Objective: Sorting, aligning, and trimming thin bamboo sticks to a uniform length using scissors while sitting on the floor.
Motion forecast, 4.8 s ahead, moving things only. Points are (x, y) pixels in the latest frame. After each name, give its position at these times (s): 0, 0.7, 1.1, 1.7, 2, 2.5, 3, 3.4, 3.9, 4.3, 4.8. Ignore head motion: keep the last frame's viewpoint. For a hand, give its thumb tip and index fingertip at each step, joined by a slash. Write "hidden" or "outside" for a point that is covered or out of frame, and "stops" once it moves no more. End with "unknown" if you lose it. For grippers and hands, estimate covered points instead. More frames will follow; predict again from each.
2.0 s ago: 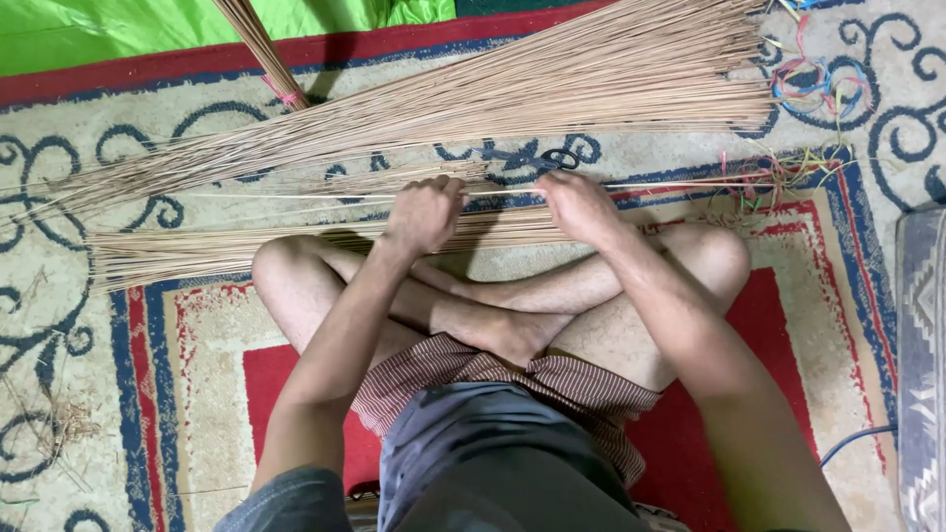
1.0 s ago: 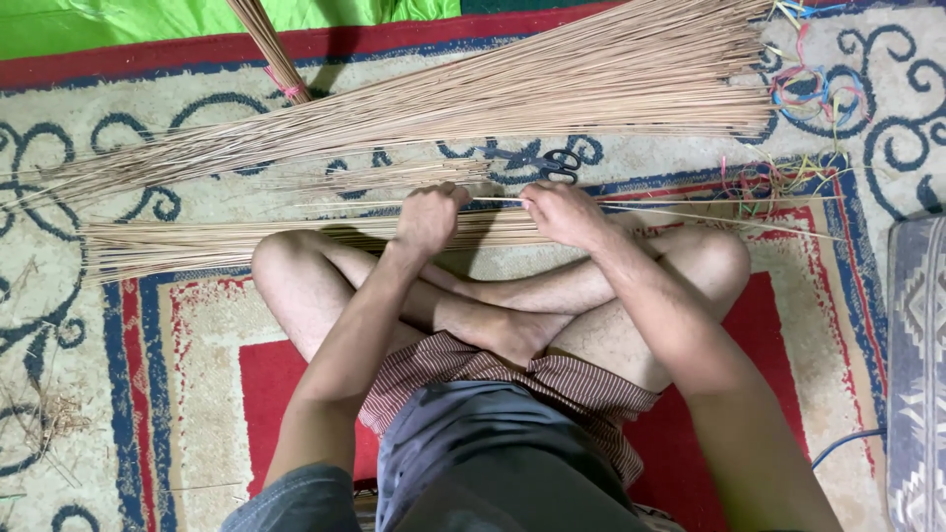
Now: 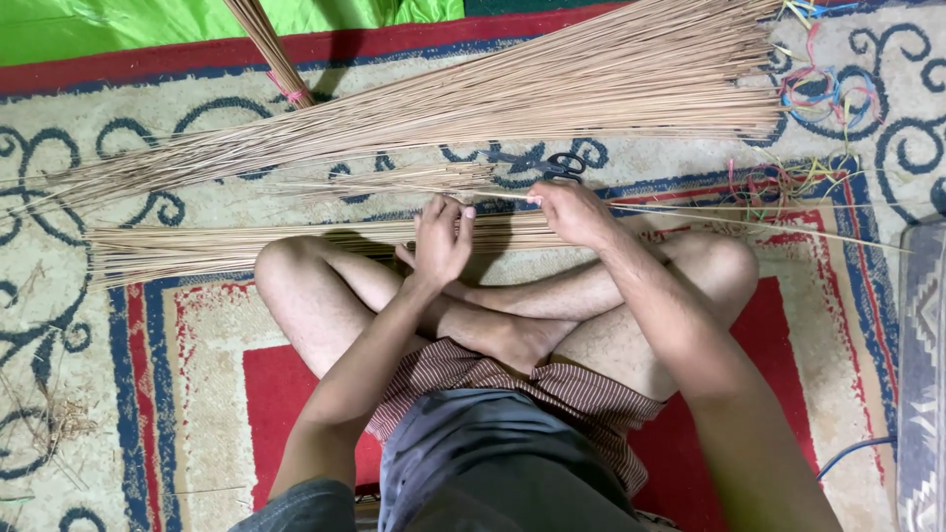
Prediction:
black-handled scissors: (542, 164) (542, 164) (535, 166) (518, 157) (465, 163) (449, 163) (450, 171) (461, 176) (505, 145) (533, 160) (540, 162)
a few thin bamboo sticks: (606, 204) (575, 234) (559, 234) (558, 237) (556, 241) (547, 243) (547, 250) (547, 262) (559, 257) (570, 254) (592, 230)
left hand: (469, 212)/(467, 219) (425, 193)/(427, 179) (425, 194)/(429, 183) (430, 194)/(433, 182) (435, 196)/(440, 183) (443, 193)/(451, 180) (450, 197)/(459, 186) (452, 201)/(460, 191) (440, 198)/(446, 187) (433, 196)/(437, 184) (397, 188)/(400, 176)
right hand: (545, 212)/(535, 216) (532, 225)/(529, 231) (566, 175)/(569, 164) (546, 179)/(554, 161) (486, 191)/(505, 166) (472, 182)/(481, 151) (463, 187)/(477, 162) (481, 174)/(488, 165) (522, 165)/(530, 153) (559, 177)/(560, 161) (505, 216)/(507, 226)

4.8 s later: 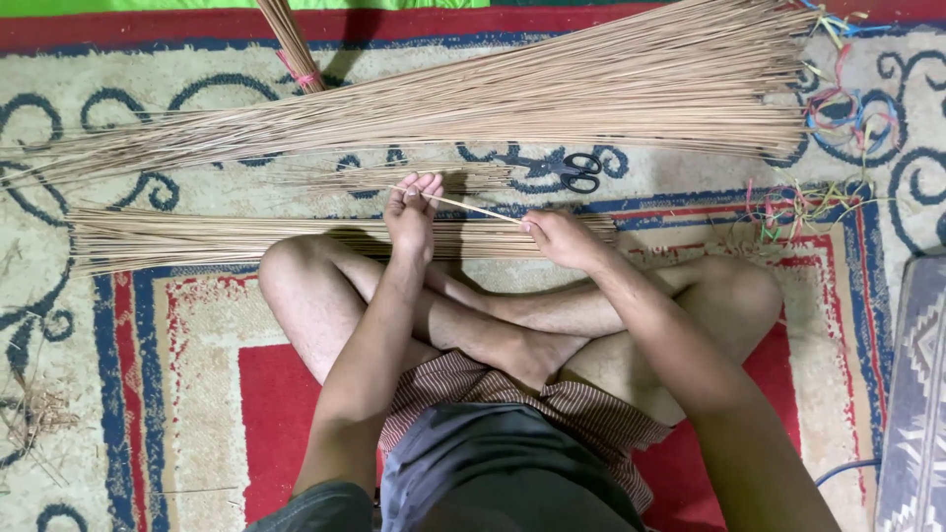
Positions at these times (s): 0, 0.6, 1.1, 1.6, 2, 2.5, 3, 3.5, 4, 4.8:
a few thin bamboo sticks: (613, 248) (640, 215) (589, 213) (511, 207) (464, 213) (405, 219) (368, 224) (370, 229) hidden hidden
left hand: (411, 188)/(415, 175) (485, 215)/(490, 215) (465, 222)/(465, 214) (447, 216)/(454, 211) (513, 228)/(514, 225) (478, 229)/(474, 227) (481, 226)/(486, 224) (476, 235)/(475, 233) (479, 239)/(472, 233) (479, 237)/(471, 226)
right hand: (526, 230)/(527, 239) (518, 216)/(514, 215) (569, 220)/(569, 216) (588, 219)/(588, 215) (534, 227)/(535, 226) (574, 227)/(577, 224) (623, 222)/(615, 219) (618, 234)/(613, 227) (617, 237)/(616, 234) (626, 234)/(624, 234)

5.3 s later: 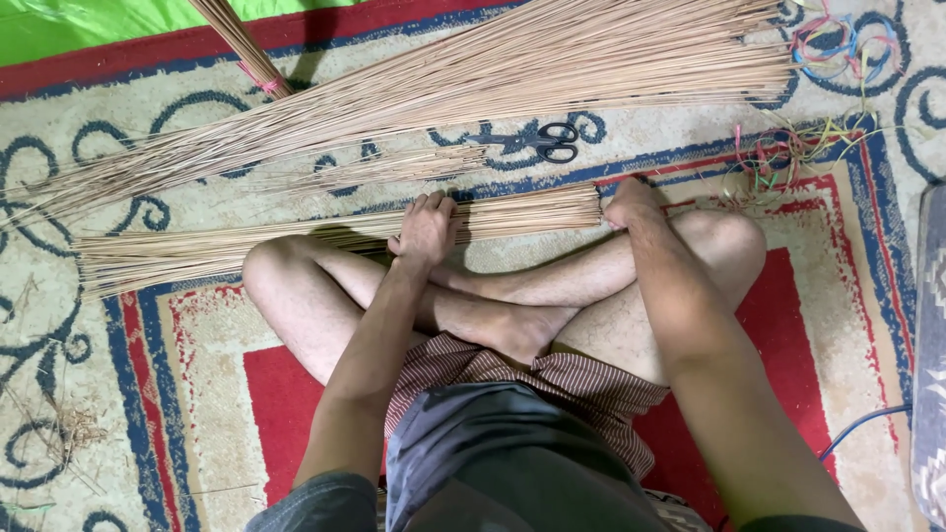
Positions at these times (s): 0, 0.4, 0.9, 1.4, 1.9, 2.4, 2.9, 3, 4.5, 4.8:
a few thin bamboo sticks: hidden hidden hidden hidden hidden hidden (412, 131) (414, 131) (494, 203) (472, 197)
left hand: (459, 227)/(451, 214) (459, 224)/(451, 213) (459, 222)/(453, 212) (459, 221)/(452, 210) (444, 200)/(439, 195) (374, 153)/(369, 147) (387, 146)/(383, 146) (388, 145)/(384, 146) (483, 214)/(483, 210) (416, 203)/(413, 203)
right hand: (611, 223)/(613, 221) (605, 213)/(611, 211) (603, 206)/(599, 200) (601, 203)/(595, 199) (546, 181)/(542, 180) (457, 137)/(455, 136) (438, 139)/(437, 134) (439, 139)/(439, 133) (498, 212)/(501, 210) (564, 195)/(563, 191)

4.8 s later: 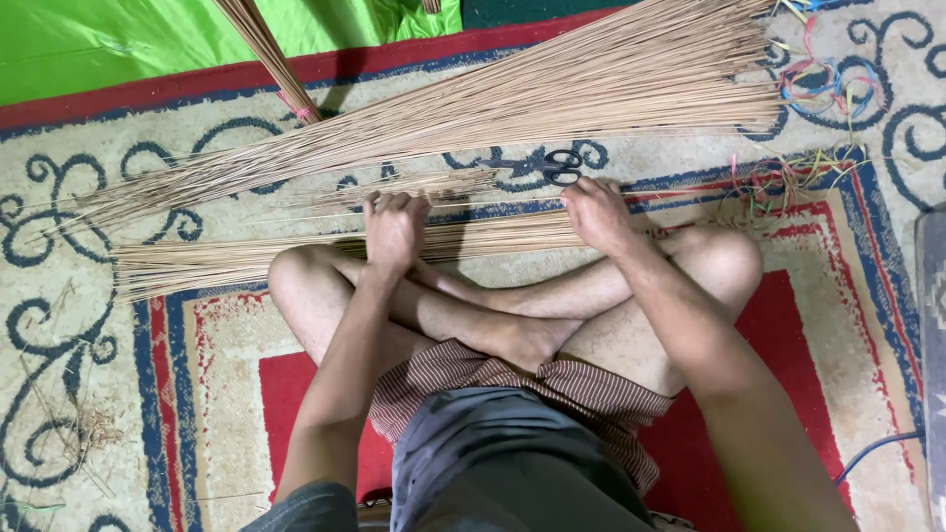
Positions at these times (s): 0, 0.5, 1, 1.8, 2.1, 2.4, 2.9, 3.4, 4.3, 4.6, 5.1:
a few thin bamboo sticks: (480, 205) (414, 215) (339, 217) (343, 229) (341, 231) (337, 232) (331, 223) (343, 232) (344, 226) (370, 221) (412, 216)
left hand: (428, 209)/(425, 209) (499, 219)/(497, 215) (453, 209)/(451, 208) (457, 217)/(455, 213) (458, 219)/(454, 217) (455, 221)/(453, 219) (445, 210)/(441, 208) (444, 216)/(444, 216) (452, 212)/(453, 216) (485, 221)/(490, 225) (452, 219)/(451, 220)
right hand: (567, 206)/(566, 203) (512, 217)/(515, 217) (599, 202)/(597, 203) (596, 210)/(592, 213) (593, 216)/(592, 218) (593, 214)/(594, 211) (605, 187)/(602, 175) (602, 181)/(618, 162) (609, 175)/(639, 153) (521, 224)/(514, 214) (563, 209)/(564, 213)

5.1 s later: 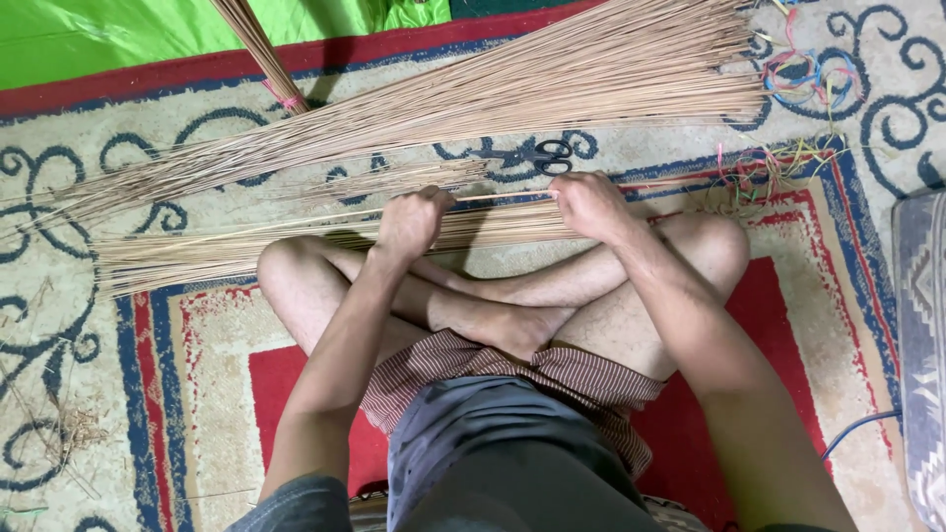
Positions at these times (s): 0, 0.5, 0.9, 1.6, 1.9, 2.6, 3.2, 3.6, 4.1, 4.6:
black-handled scissors: (528, 155) (528, 155) (528, 155) (528, 155) (528, 155) (528, 155) (528, 155) (526, 155) (537, 156) (459, 161)
a few thin bamboo sticks: (406, 207) (478, 192) (528, 187) (555, 183) (588, 179) (606, 180) (577, 218) (566, 223) (567, 227) (558, 230)
left hand: (446, 210)/(445, 211) (442, 207)/(440, 206) (478, 202)/(477, 202) (461, 205)/(462, 206) (438, 207)/(439, 206) (455, 203)/(464, 189) (412, 185)/(416, 171) (419, 190)/(423, 179) (425, 191)/(427, 178) (433, 190)/(438, 179)
right hand: (556, 199)/(557, 204) (559, 189)/(558, 188) (514, 195)/(514, 196) (521, 197)/(518, 197) (542, 192)/(539, 191) (521, 183)/(516, 187) (490, 197)/(482, 205) (556, 172)/(555, 159) (564, 172)/(567, 158) (478, 183)/(496, 158)

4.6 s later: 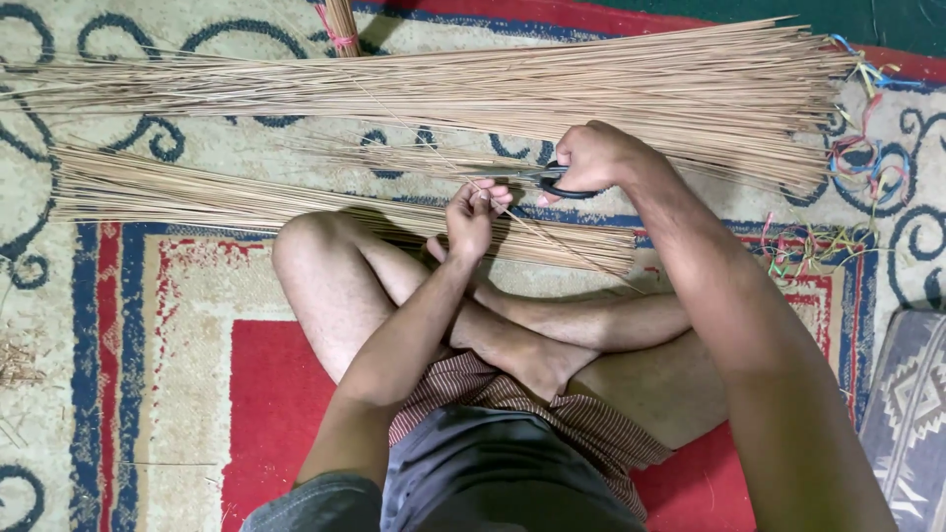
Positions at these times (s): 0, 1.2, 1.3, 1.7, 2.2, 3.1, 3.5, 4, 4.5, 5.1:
black-handled scissors: (532, 177) (511, 180) (507, 182) (510, 178) (575, 165) (599, 186) stops
a few thin bamboo sticks: (606, 272) (601, 278) (601, 278) (604, 282) (626, 277) (670, 262) (662, 247) (605, 226) (544, 222) (448, 207)
left hand: (483, 191)/(491, 180) (489, 198)/(499, 190) (489, 200)/(499, 190) (490, 201)/(502, 193) (473, 194)/(481, 184) (422, 169)/(410, 158) (516, 227)/(531, 208) (449, 218)/(451, 216) (530, 233)/(534, 233) (531, 234)/(531, 232)
right hand: (547, 208)/(571, 184) (527, 197)/(541, 168) (520, 200)/(536, 170) (533, 181)/(537, 165) (597, 200)/(602, 185) (584, 225)/(575, 232) (557, 229)/(541, 224) (616, 240)/(615, 237) (563, 236)/(562, 234) (573, 243)/(570, 240)

